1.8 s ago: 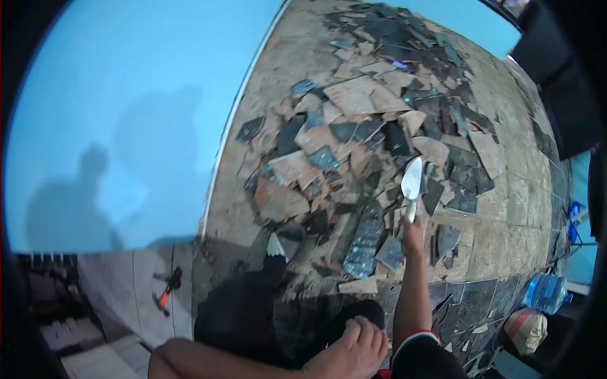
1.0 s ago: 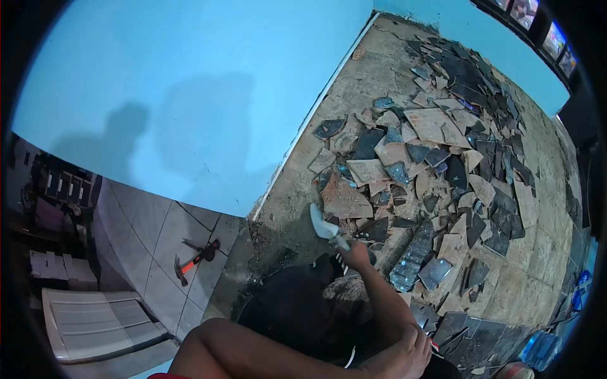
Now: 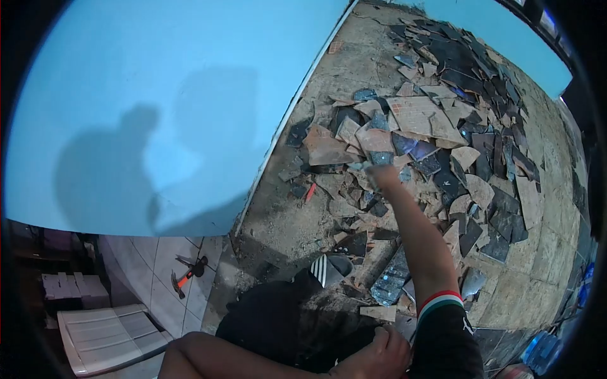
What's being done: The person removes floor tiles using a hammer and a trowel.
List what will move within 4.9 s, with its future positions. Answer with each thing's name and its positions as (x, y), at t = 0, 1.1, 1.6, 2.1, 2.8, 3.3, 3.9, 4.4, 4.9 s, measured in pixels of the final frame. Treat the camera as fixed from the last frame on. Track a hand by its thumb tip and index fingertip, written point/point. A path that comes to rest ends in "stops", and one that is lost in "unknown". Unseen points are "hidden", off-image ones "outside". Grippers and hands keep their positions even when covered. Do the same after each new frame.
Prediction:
steel trowel: (358, 169) (378, 226) (404, 189) (377, 218) (358, 270) (377, 235) (441, 297) (427, 367) (388, 375)
long speckled dark tile shard: (392, 279) (392, 279) (392, 279) (392, 279) (392, 279) (410, 246) (419, 224) stops
left hand: (393, 366)/(400, 341) outside outside/(355, 375) outside/(355, 369) outside/(362, 377) outside outside outside outside
right hand: (366, 170)/(370, 170) (394, 238)/(403, 227) (421, 219)/(431, 212) (396, 230)/(406, 223) (390, 283)/(399, 274) (409, 242)/(420, 235) (428, 308)/(424, 309) (402, 375)/(403, 376) outside

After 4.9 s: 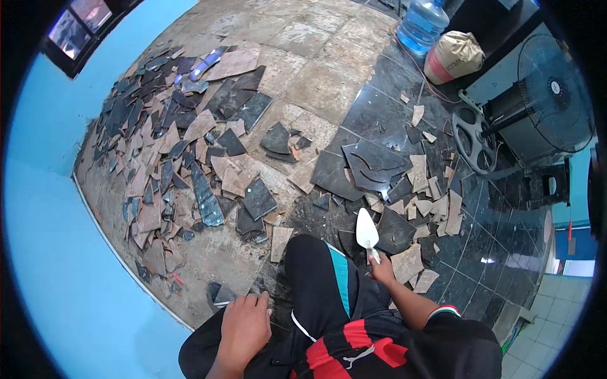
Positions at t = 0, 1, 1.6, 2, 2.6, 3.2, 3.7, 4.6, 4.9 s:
steel trowel: (367, 234) (362, 206) (372, 186) hidden hidden (148, 119) (212, 187) (362, 205) (325, 179)
stack of dark tile pieces: (377, 168) (381, 157) (382, 164) (384, 171) (324, 152) (132, 101) hidden hidden hidden
large dark tile piece: (335, 175) (335, 175) (335, 175) (335, 175) (335, 175) (335, 175) (335, 175) (335, 175) (307, 176)
left hand: (269, 314)/(265, 296) (265, 304)/(257, 287) (261, 306)/(253, 287) (262, 307)/(253, 288) (241, 313)/(233, 293) (196, 294)/(190, 276) (207, 307)/(200, 287) (253, 317)/(243, 295) (246, 311)/(238, 291)
right hand: (370, 255)/(375, 256) (373, 172)/(365, 186) (372, 182)/(373, 203) (378, 194)/(382, 218) (324, 186)/(344, 202) (146, 116)/(158, 114) (231, 202)/(235, 196) (371, 219)/(375, 215) (324, 186)/(338, 190)

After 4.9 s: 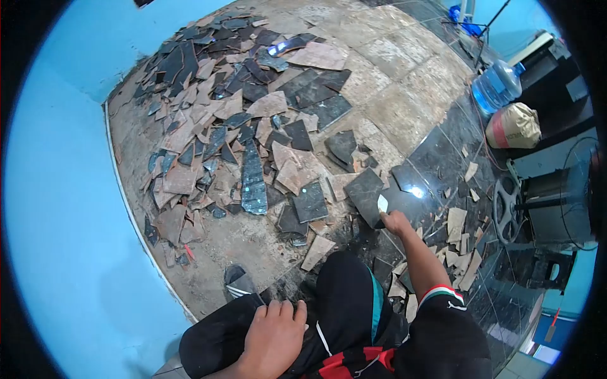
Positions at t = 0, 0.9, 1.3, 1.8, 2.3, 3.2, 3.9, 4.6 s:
steel trowel: (383, 206) (353, 189) (343, 152) (224, 87) (304, 197) (259, 142) (291, 187) (313, 264)
large dark tile piece: (366, 196) (336, 179) (317, 155) (194, 77) (192, 103) (192, 103) hidden hidden
left hand: (305, 329)/(300, 305) (296, 309)/(296, 287) (299, 330)/(294, 307) (298, 319)/(288, 302) (296, 323)/(289, 304) (296, 330)/(287, 313) (293, 335)/(284, 314) (311, 338)/(302, 318)
right hand: (381, 213)/(390, 220) (351, 191)/(364, 200) (343, 159)/(359, 169) (230, 87)/(236, 90) (325, 216)/(329, 206) (271, 147)/(278, 144) (310, 199)/(319, 191) (328, 254)/(332, 247)

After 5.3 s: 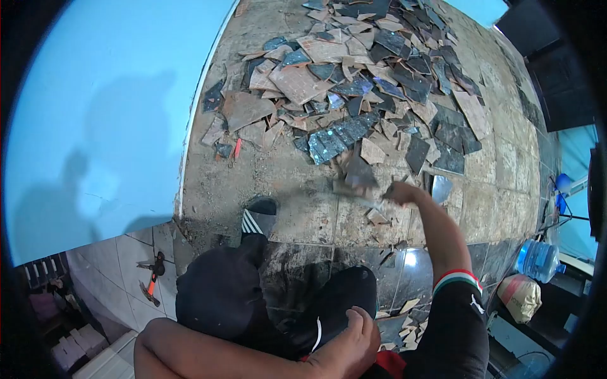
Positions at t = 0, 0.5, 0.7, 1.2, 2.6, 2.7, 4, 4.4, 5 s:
steel trowel: (358, 197) (403, 61) (345, 149) (339, 136) (381, 146) (376, 157) (392, 330) (431, 318) (434, 307)
left hand: (356, 339)/(361, 319) (378, 343)/(366, 307) (365, 335)/(362, 310) (352, 330)/(351, 304) (365, 331)/(356, 298) (362, 330)/(354, 298) (338, 363)/(348, 353) (326, 375)/(337, 370) (355, 343)/(361, 339)
right hand: (381, 200)/(390, 203) (422, 82)/(427, 90) (370, 167)/(374, 154) (368, 137)/(370, 134) (404, 138)/(404, 131) (404, 149)/(403, 141) (369, 346)/(378, 344) (414, 326)/(416, 325) (419, 308)/(422, 308)

